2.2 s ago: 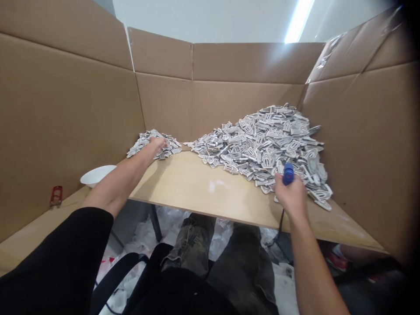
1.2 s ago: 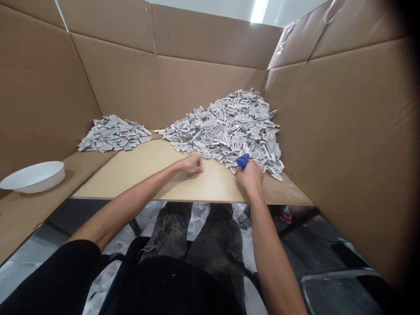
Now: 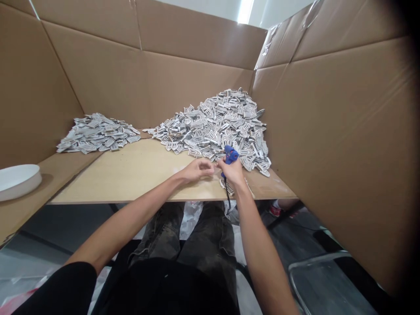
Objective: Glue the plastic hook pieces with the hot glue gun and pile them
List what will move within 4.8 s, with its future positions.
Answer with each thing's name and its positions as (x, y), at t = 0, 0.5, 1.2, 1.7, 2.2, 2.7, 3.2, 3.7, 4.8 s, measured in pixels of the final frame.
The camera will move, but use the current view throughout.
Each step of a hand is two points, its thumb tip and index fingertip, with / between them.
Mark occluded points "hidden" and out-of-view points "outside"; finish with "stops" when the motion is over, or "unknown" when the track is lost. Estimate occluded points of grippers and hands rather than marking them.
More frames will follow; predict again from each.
blue hot glue gun: (230, 156) (249, 152) (238, 153) (225, 154) (219, 155) (214, 159) (218, 157) (216, 159) (221, 155)
gray plastic hook piece: (226, 186) (226, 186) (219, 167) (210, 165) (208, 164) (205, 166) (197, 158) stops
left hand: (218, 172)/(212, 172) (226, 181)/(227, 174) (217, 171)/(215, 170) (210, 168)/(211, 160) (211, 172)/(214, 163) (211, 170)/(212, 162) (203, 157)/(199, 154) (204, 162)/(201, 154) (204, 160)/(198, 156)
right hand: (217, 159)/(223, 162) (229, 156)/(236, 157) (225, 159)/(228, 157) (215, 159)/(216, 158) (213, 159)/(215, 161) (208, 163)/(210, 164) (210, 161)/(216, 168) (208, 162)/(217, 170) (210, 157)/(218, 163)

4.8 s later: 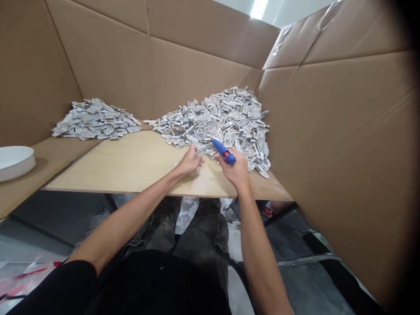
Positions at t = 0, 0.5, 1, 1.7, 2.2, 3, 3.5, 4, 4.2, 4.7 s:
blue hot glue gun: (224, 152) (222, 157) (221, 157) (215, 160) (237, 149) (225, 154) (219, 158) (222, 153) (226, 155) (226, 153)
gray plastic hook piece: (200, 151) (204, 156) (205, 156) (202, 158) (149, 144) hidden hidden hidden hidden hidden
left hand: (205, 157)/(199, 152) (206, 153)/(202, 155) (205, 153)/(202, 156) (204, 153)/(200, 155) (155, 134)/(154, 137) (180, 157)/(174, 155) (192, 159)/(190, 160) (208, 156)/(205, 161) (202, 153)/(199, 158) (214, 160)/(209, 162)
right hand: (213, 154)/(220, 161) (214, 159)/(220, 166) (213, 160)/(221, 167) (206, 162)/(214, 166) (227, 147)/(229, 157) (216, 156)/(221, 161) (213, 164)/(216, 164) (213, 159)/(216, 160) stops

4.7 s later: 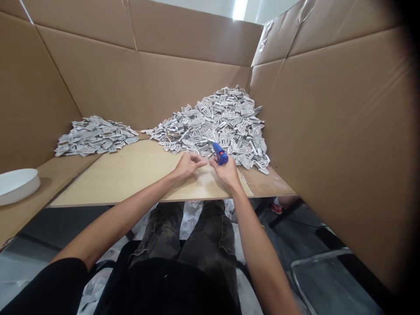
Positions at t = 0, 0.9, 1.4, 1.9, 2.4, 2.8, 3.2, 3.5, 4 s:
gray plastic hook piece: hidden (198, 157) (196, 156) (205, 162) (207, 163) (206, 163) (206, 162) (204, 161) (203, 159)
left hand: (210, 162)/(205, 165) (195, 156)/(196, 155) (192, 155)/(192, 158) (207, 165)/(206, 162) (209, 168)/(209, 166) (210, 167)/(208, 166) (208, 164)/(207, 166) (210, 165)/(208, 165) (208, 163)/(201, 159)

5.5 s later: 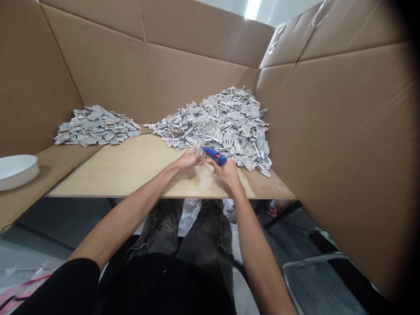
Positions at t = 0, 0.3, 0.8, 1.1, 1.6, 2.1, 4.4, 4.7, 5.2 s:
left hand: (204, 158)/(206, 147) (206, 157)/(204, 150) (204, 153)/(199, 153) (202, 151)/(199, 151) (205, 152)/(201, 152) (205, 152)/(201, 152) (113, 135)/(111, 130) (175, 169)/(169, 163) (191, 160)/(189, 158)
right hand: (207, 159)/(212, 167) (205, 161)/(208, 163) (213, 155)/(219, 162) (210, 159)/(216, 167) (210, 160)/(216, 168) (209, 160)/(218, 169) (210, 159)/(216, 166) (209, 168)/(213, 168) (208, 164)/(212, 165)

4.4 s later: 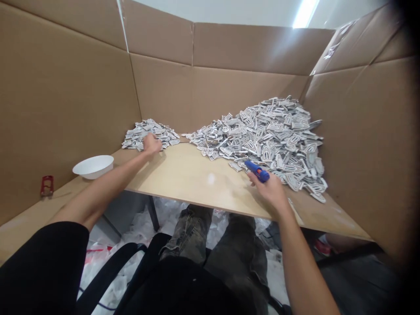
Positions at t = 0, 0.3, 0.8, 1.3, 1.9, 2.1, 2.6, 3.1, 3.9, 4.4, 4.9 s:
blue hot glue gun: (257, 171) (252, 176) (254, 172) (264, 168) (280, 166) (274, 167) (275, 165) (275, 164) (270, 167) (267, 169) (265, 169)
gray plastic hook piece: hidden hidden hidden hidden (238, 168) (244, 169) (251, 171) (250, 171) (244, 167) (241, 164) (242, 162)
left hand: (161, 142)/(160, 139) (210, 178)/(205, 171) (227, 171)/(224, 168) (258, 170)/(246, 167) (236, 171)/(236, 166) (246, 172)/(245, 165) (254, 173)/(254, 167) (253, 170)/(253, 166) (250, 163)/(242, 163) (248, 168)/(245, 169) (247, 168)/(248, 168)
right hand: (248, 173)/(254, 181) (245, 182)/(249, 182) (245, 178)/(249, 179) (247, 172)/(254, 172) (264, 169)/(269, 171) (259, 170)/(265, 171) stops

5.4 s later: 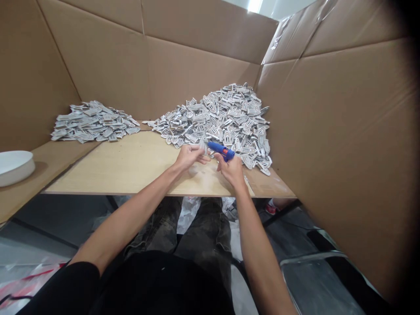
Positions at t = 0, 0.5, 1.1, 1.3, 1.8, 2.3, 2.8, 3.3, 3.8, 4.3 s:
blue hot glue gun: (222, 151) (215, 148) (220, 152) (220, 152) (218, 152) (218, 152) (219, 152) (233, 146) stops
gray plastic hook piece: (203, 146) (197, 145) (203, 151) (203, 151) (203, 152) (204, 150) (204, 150) (194, 150) (87, 135) hidden
left hand: (208, 150)/(207, 153) (203, 148)/(201, 150) (202, 148)/(202, 150) (202, 148)/(203, 149) (203, 147)/(203, 149) (204, 145)/(201, 150) (204, 145)/(200, 150) (192, 146)/(190, 151) (98, 129)/(83, 126) (106, 112)/(95, 123)
right hand: (214, 151)/(217, 165) (209, 150)/(213, 153) (215, 152)/(216, 164) (215, 152)/(218, 164) (210, 154)/(218, 166) (210, 153)/(216, 164) (210, 153)/(216, 164) (223, 146)/(229, 155) (223, 147)/(231, 159) (225, 149)/(233, 160)

